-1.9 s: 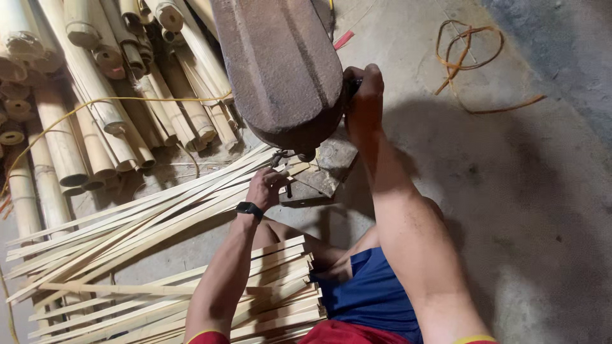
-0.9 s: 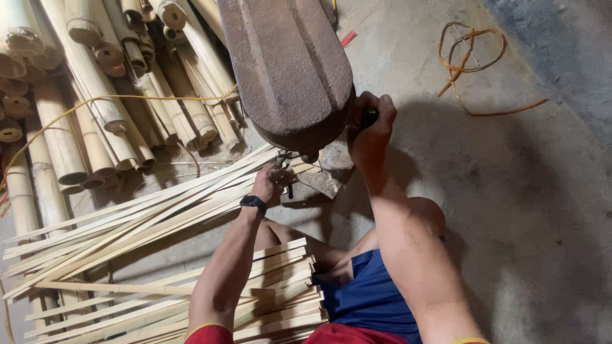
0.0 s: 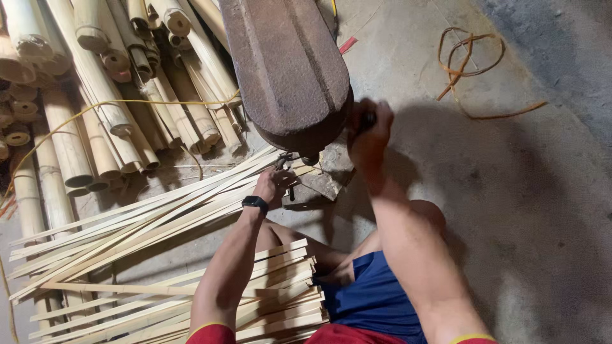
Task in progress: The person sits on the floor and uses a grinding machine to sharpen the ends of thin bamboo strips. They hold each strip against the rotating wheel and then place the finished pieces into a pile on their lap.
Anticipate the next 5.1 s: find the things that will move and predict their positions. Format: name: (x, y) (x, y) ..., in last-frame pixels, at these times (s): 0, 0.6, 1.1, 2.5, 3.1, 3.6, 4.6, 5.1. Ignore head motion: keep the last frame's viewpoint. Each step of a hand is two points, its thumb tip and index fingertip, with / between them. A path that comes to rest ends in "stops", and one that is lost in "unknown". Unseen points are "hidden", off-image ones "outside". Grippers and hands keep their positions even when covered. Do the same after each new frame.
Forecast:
black machine lever handle: (367, 119) (357, 69) (358, 70) (369, 119) (369, 124) (370, 135) (359, 74) (357, 80)
thin bamboo strip: (161, 290) (161, 290) (161, 290) (161, 290) (161, 290) (161, 290) (161, 290) (167, 243)
left hand: (287, 184)/(293, 177) (272, 193)/(265, 186) (281, 196)/(285, 185) (294, 176)/(292, 172) (294, 177)/(292, 172) (295, 176)/(293, 171) (261, 227)/(263, 226) (249, 230)/(252, 225)
right hand: (383, 96)/(361, 119) (371, 60)/(337, 67) (373, 59)/(343, 74) (387, 98)/(362, 122) (387, 103)/(363, 125) (386, 113)/(362, 133) (375, 60)/(343, 76) (375, 64)/(346, 84)

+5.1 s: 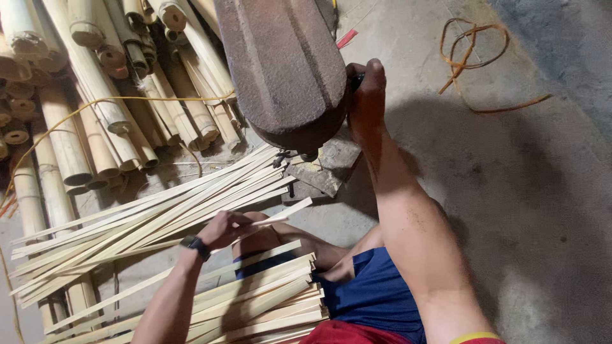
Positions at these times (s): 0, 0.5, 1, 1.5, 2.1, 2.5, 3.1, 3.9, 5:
black machine lever handle: (357, 78) (356, 81) (359, 84) (368, 112) (368, 124) (370, 129) (354, 74) (355, 84) (367, 117)
thin bamboo strip: (167, 245) (165, 214) (165, 218) (164, 221) (165, 222) (165, 222) (163, 222) hidden hidden
thin bamboo strip: (180, 267) (181, 266) (181, 266) (181, 266) (181, 266) (181, 266) (181, 266) (168, 229) (167, 225)
left hand: (251, 230)/(253, 224) (285, 183)/(284, 177) (288, 174)/(286, 169) (291, 174)/(287, 171) (290, 173)/(288, 168) (290, 173)/(286, 169) (285, 179)/(281, 177) (287, 184)/(284, 176) (292, 173)/(290, 167)
right hand: (375, 61)/(345, 82) (375, 64)/(347, 85) (380, 66)/(348, 89) (390, 92)/(359, 116) (387, 103)/(362, 125) (386, 106)/(362, 127) (372, 55)/(343, 78) (376, 65)/(346, 88) (387, 96)/(363, 118)

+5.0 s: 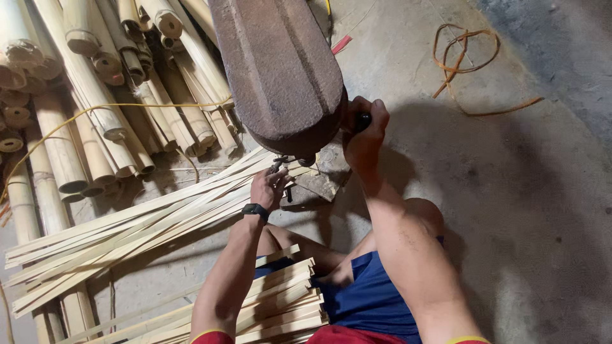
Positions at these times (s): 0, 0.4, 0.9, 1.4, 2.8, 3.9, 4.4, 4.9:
black machine lever handle: (361, 120) (363, 124) (365, 132) (345, 75) (349, 89) (353, 98) (363, 122) (362, 127)
thin bamboo strip: (178, 295) (178, 295) (178, 295) (178, 295) (159, 235) stops
left hand: (288, 177)/(286, 171) (289, 177)/(286, 171) (289, 177)/(285, 172) (281, 183)/(278, 177) (282, 183)/(279, 181) (285, 174)/(278, 181) (287, 174)/(273, 180) (285, 172)/(274, 178)
right hand: (381, 100)/(357, 122) (381, 103)/(357, 126) (381, 113)/(355, 133) (362, 59)/(337, 77) (368, 70)/(343, 96) (373, 77)/(346, 102) (382, 101)/(356, 124) (378, 107)/(356, 128)

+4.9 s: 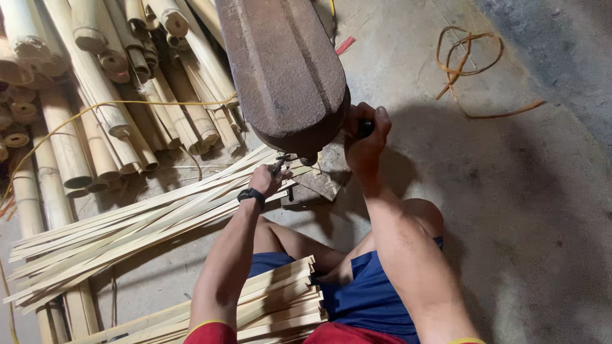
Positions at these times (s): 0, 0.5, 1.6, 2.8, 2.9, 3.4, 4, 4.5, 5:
black machine lever handle: (365, 127) (364, 133) (353, 78) (354, 85) (355, 85) (356, 87) (358, 91) (367, 118) (369, 127)
thin bamboo strip: hidden hidden hidden (166, 264) (166, 262) (158, 230) stops
left hand: (287, 171)/(276, 177) (285, 171)/(276, 177) (265, 218)/(261, 210) (266, 214)/(265, 207) (264, 209)/(265, 201) (284, 179)/(282, 174) (288, 176)/(277, 180) stops
right hand: (382, 107)/(359, 128) (382, 111)/(360, 129) (372, 61)/(334, 71) (373, 65)/(331, 80) (373, 67)/(333, 83) (376, 70)/(338, 87) (375, 71)/(338, 92) (389, 96)/(361, 120) (387, 106)/(361, 130)

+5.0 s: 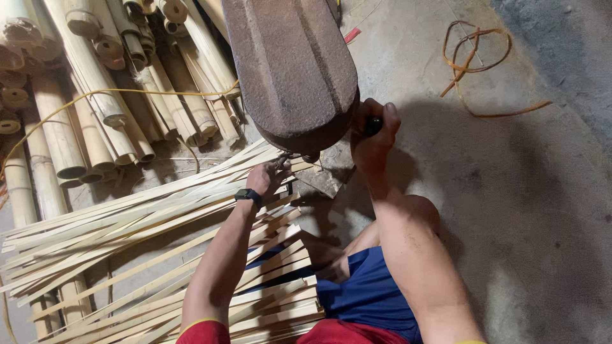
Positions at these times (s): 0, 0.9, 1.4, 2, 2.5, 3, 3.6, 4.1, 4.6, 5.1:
black machine lever handle: (373, 125) (357, 79) (356, 63) (357, 70) (363, 85) (370, 121) (371, 135) (359, 78) (357, 67) (356, 70)
thin bamboo strip: (158, 226) (158, 230) (147, 233) hidden hidden hidden hidden hidden hidden hidden
thin bamboo strip: (164, 257) (164, 257) (164, 258) (155, 230) (157, 228) (158, 227) (158, 227) (158, 228) (150, 230) hidden
thin bamboo strip: hidden hidden hidden hidden hidden hidden hidden hidden (168, 275) (152, 243)
left hand: (290, 171)/(279, 175) (289, 174)/(287, 170) (266, 200)/(265, 195) (282, 176)/(278, 176) (288, 170)/(277, 171) (288, 169)/(278, 167) (290, 170)/(279, 169) (288, 170)/(277, 176) (261, 211)/(262, 206) (275, 182)/(274, 179)
right hand: (393, 104)/(365, 128) (377, 62)/(348, 82) (380, 48)/(336, 57) (378, 53)/(333, 64) (387, 69)/(343, 84) (392, 101)/(363, 122) (390, 114)/(365, 133) (381, 63)/(349, 78) (381, 53)/(340, 67) (378, 53)/(339, 69)

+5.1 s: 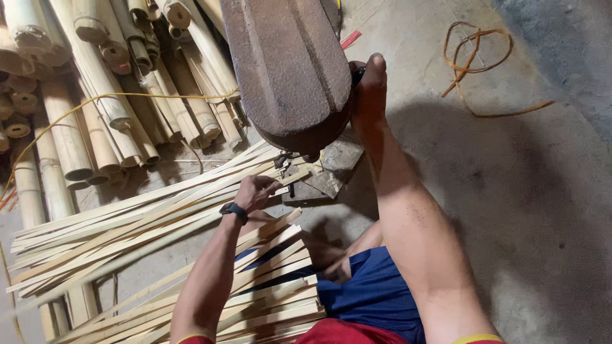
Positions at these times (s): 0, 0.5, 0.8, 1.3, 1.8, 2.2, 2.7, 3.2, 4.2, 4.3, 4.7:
black machine lever handle: (358, 73) (358, 80) (366, 94) (370, 120) (372, 133) (368, 122) (358, 63) (358, 66) (355, 72) (354, 72) (365, 82)
thin bamboo strip: (158, 244) (163, 228) (162, 228) (162, 228) (164, 228) (163, 229) (159, 228) (154, 231) hidden hidden hidden
thin bamboo strip: hidden hidden hidden hidden hidden hidden (175, 277) (174, 276) (162, 228) stops
left hand: (278, 184)/(277, 181) (288, 174)/(276, 178) (288, 173)/(278, 177) (288, 173)/(277, 180) (288, 172)/(276, 180) (287, 172)/(276, 178) (268, 180)/(256, 166) (275, 220)/(272, 213) (291, 177)/(280, 179) stops
right hand: (379, 56)/(341, 72) (380, 61)/(344, 84) (387, 77)/(352, 99) (391, 100)/(361, 122) (388, 113)/(365, 132) (388, 104)/(361, 125) (370, 50)/(347, 67) (379, 50)/(339, 66) (375, 54)/(340, 76) (376, 55)/(340, 76) (387, 64)/(339, 76)

